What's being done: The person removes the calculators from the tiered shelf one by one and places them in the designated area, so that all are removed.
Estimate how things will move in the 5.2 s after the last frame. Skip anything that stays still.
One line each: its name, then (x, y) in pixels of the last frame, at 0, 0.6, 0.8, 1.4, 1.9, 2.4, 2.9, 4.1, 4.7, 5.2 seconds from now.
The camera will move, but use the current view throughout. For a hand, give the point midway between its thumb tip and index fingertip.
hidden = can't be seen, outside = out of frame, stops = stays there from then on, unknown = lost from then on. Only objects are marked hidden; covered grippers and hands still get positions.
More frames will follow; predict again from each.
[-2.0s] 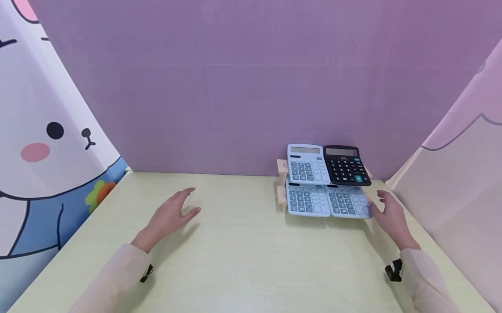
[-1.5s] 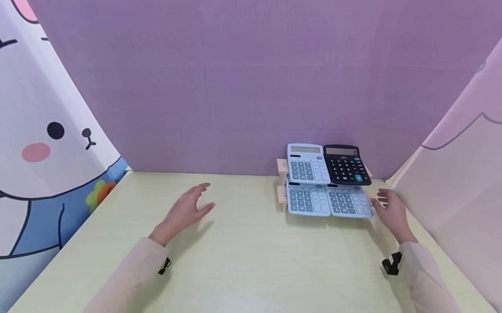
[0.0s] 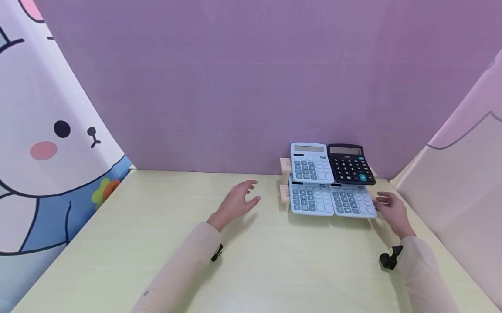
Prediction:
left hand: (257, 191) (270, 190) (274, 190) (281, 189) stops

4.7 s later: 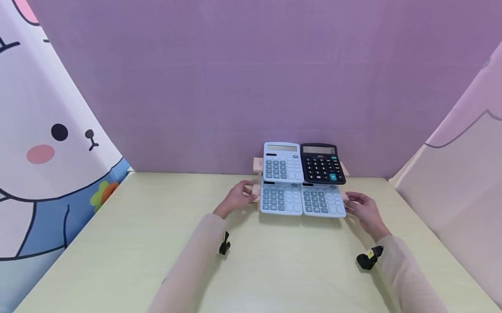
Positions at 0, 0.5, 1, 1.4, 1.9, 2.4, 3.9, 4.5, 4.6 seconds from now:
right hand: (346, 198) (345, 198) (346, 198) (345, 198) (346, 199) (346, 199) (349, 198) (354, 189) (354, 187)

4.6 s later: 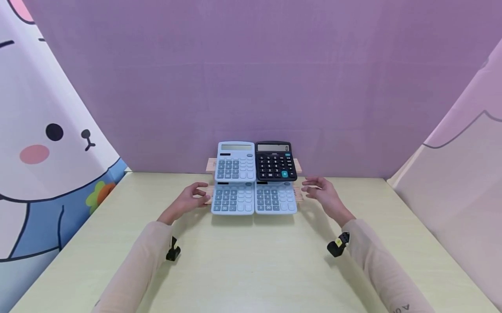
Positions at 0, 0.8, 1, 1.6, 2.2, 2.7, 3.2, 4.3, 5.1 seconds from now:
black calculator: (275, 162) (275, 162) (275, 162) (276, 162) (276, 161) (276, 161) (277, 162) (290, 163) (310, 165)
right hand: (306, 183) (294, 179) (293, 177) (293, 175) (293, 174) (293, 174) (294, 175) (308, 178) (328, 180)

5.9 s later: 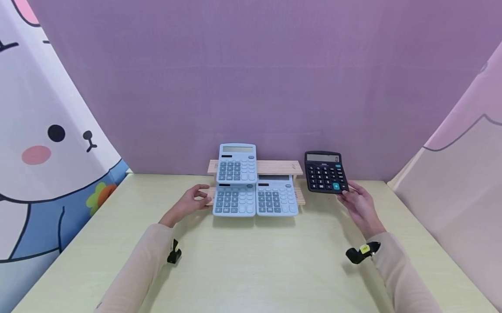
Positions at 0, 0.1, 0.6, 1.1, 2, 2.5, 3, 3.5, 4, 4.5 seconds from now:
black calculator: (325, 172) (326, 174) (327, 181) (324, 187) (324, 190) stops
right hand: (343, 187) (344, 189) (344, 195) (341, 199) (341, 202) stops

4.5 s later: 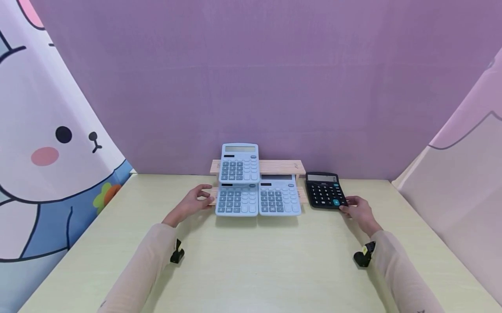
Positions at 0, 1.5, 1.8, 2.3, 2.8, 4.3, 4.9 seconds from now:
right hand: (343, 204) (343, 198) (336, 196) (321, 192) (305, 189) (259, 180) (254, 178)

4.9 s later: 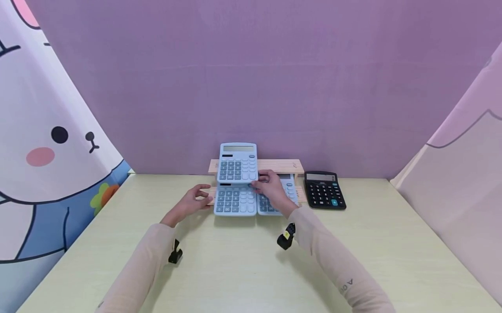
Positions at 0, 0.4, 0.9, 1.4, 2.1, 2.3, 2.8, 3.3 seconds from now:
light blue calculator: (238, 163) (238, 163) (238, 163) (238, 163) (240, 163) (240, 163) (245, 164) (255, 165)
right hand: (253, 177) (253, 177) (253, 175) (253, 175) (255, 175) (255, 175) (260, 177) (271, 179)

